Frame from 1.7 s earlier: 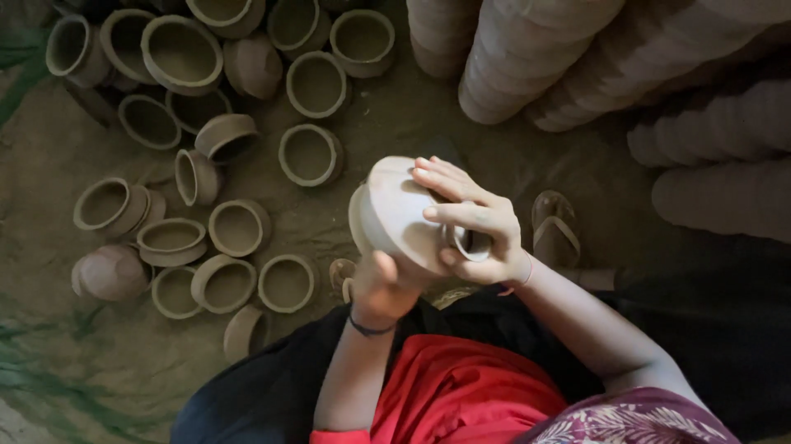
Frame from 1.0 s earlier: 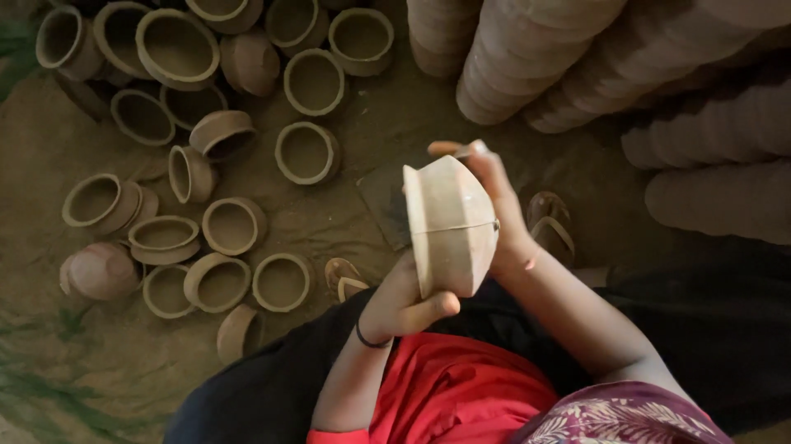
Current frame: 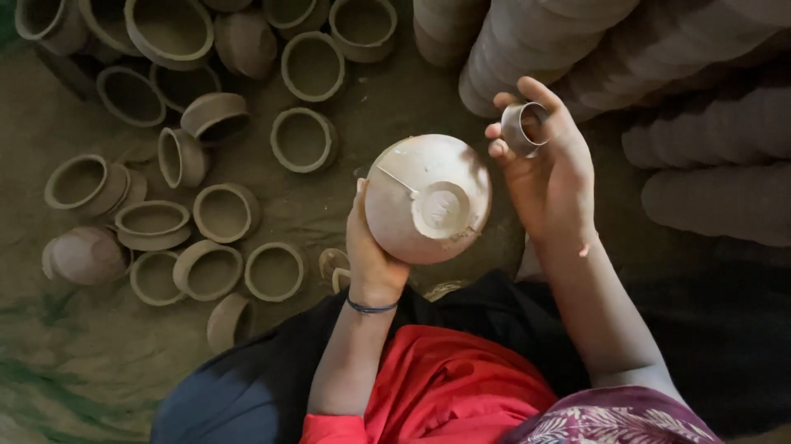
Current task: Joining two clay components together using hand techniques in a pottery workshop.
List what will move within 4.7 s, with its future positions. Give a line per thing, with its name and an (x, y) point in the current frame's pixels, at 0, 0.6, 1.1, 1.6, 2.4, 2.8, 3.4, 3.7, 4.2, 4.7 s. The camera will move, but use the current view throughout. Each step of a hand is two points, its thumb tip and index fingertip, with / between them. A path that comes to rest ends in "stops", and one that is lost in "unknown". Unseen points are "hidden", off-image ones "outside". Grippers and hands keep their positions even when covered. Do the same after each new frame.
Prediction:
clay pot in bowl-shaped mold: (428, 199) (433, 209) (440, 220) (447, 224) (441, 254) (457, 215) (453, 195) (448, 224) (446, 244) (464, 222)
metal ring scraper: (525, 128) (528, 233) (573, 286) (545, 280) (479, 292) (557, 166) (548, 213) (546, 253) (503, 278) (517, 156)
left hand: (358, 188)/(391, 169) (429, 248)/(371, 202) (427, 262)/(374, 212) (376, 199)/(407, 209) (431, 212)/(416, 243) (428, 172)/(443, 190) (437, 229)/(375, 171) (367, 204)/(415, 192) (388, 208)/(414, 215) (432, 186)/(446, 193)
right hand: (574, 108)/(530, 85) (490, 231)/(507, 207) (508, 280)/(541, 245) (496, 272)/(519, 247) (444, 295)/(468, 280) (493, 231)/(484, 182) (501, 217)/(548, 164) (497, 254)/(526, 221) (476, 289)/(493, 264) (482, 189)/(471, 155)

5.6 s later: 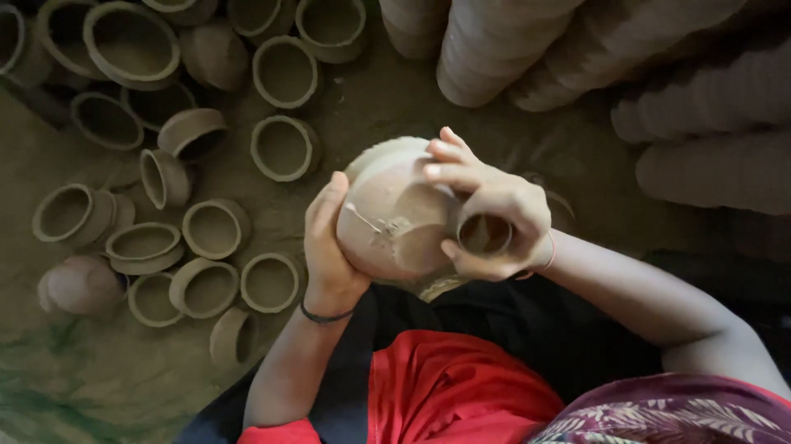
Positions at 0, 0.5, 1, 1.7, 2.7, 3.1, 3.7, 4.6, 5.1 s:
clay pot in bowl-shaped mold: (398, 211) (412, 251) (413, 240) (417, 258) (442, 229) (435, 185) (411, 222) (414, 206) (409, 215)
metal ring scraper: (484, 232) (464, 276) (460, 250) (439, 277) (477, 159) (485, 185) (501, 235) (492, 136) (494, 224)
left hand: (323, 179)/(355, 171) (389, 210)/(414, 217) (400, 213)/(418, 212) (430, 239)/(437, 239) (414, 188)/(434, 199) (391, 187)/(403, 165) (344, 198)/(388, 178) (340, 184)/(381, 170) (338, 183)/(385, 171)
right hand: (450, 240)/(466, 201) (437, 278)/(448, 263) (428, 270)/(432, 248) (431, 294)/(424, 272) (442, 192)/(442, 156) (478, 125)/(459, 131) (451, 235)/(476, 226) (474, 173)/(481, 102) (452, 245)/(464, 216)

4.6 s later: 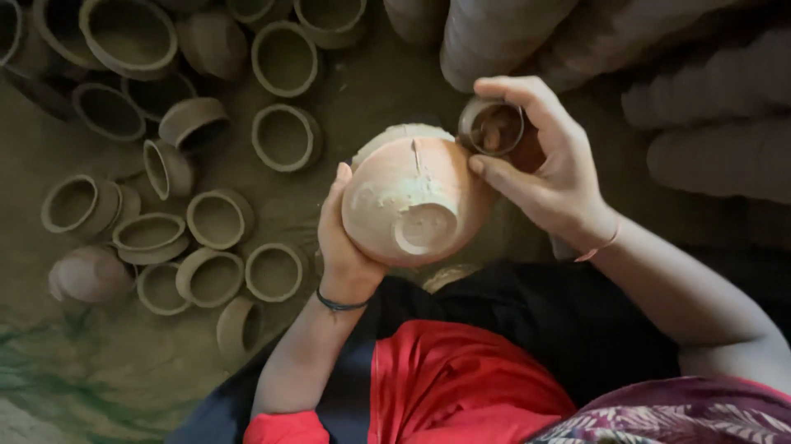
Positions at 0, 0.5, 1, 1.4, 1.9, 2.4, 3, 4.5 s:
clay pot in bowl-shaped mold: (414, 197) (406, 206) (417, 238) (418, 244) (407, 206) (435, 232) (427, 217) (430, 222)
metal ring scraper: (492, 125) (492, 217) (470, 264) (455, 289) (498, 216) (483, 250) (504, 205) (471, 227)
left hand: (338, 174)/(381, 160) (336, 174)/(384, 161) (379, 195)/(408, 200) (392, 195)/(423, 211) (351, 167)/(413, 160) (379, 209)/(405, 217) (360, 191)/(407, 178) (378, 184)/(410, 182)
right hand: (473, 163)/(479, 88) (448, 238)/(460, 208) (438, 262)/(447, 254) (432, 294)/(440, 280) (463, 224)/(471, 202) (447, 258)/(459, 238) (472, 218)/(477, 199) (444, 234)/(451, 220)

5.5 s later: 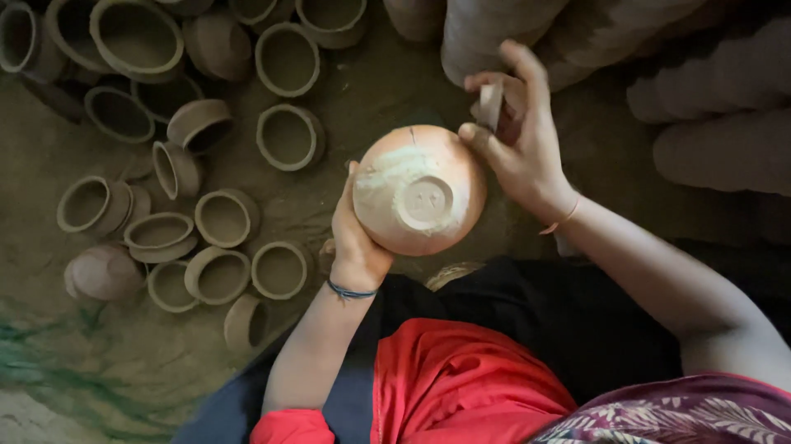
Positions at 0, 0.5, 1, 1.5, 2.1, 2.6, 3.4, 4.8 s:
clay pot in bowl-shaped mold: (419, 190) (414, 192) (408, 195) (427, 200) (404, 225) (431, 247) (399, 240) (401, 219)
metal ring scraper: (491, 107) (466, 234) (471, 230) (467, 128) (484, 246) (452, 192) (480, 271) (487, 280)
left hand: (350, 172)/(388, 158) (349, 175)/(386, 164) (347, 215)/(375, 184) (378, 231)/(415, 184) (319, 243)/(399, 185) (463, 323)/(463, 250) (391, 319)/(369, 215) (328, 227)/(385, 184)
right hand: (466, 132)/(513, 50) (443, 232)/(437, 219) (429, 237)/(424, 206) (448, 147)/(438, 90) (463, 278)/(443, 223) (445, 212)/(415, 168) (451, 289)/(441, 241) (464, 298)/(459, 237)

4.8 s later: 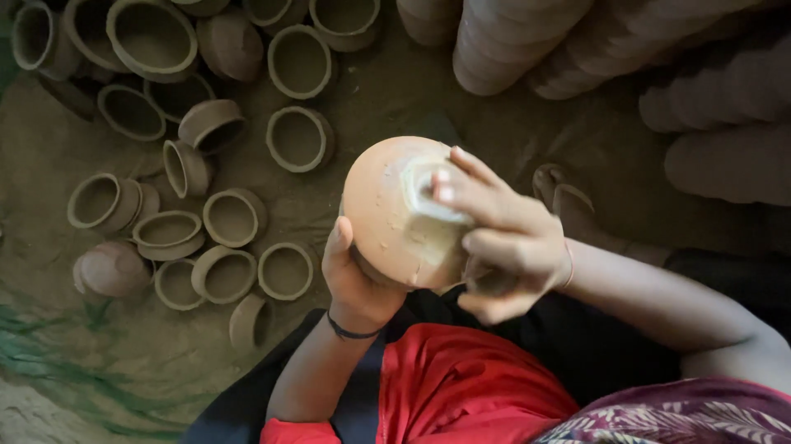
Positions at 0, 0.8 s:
metal ring scraper: (491, 274) (481, 243)
left hand: (334, 219)/(392, 179) (385, 236)/(402, 173)
right hand: (468, 291)/(464, 230) (456, 275)/(458, 205)

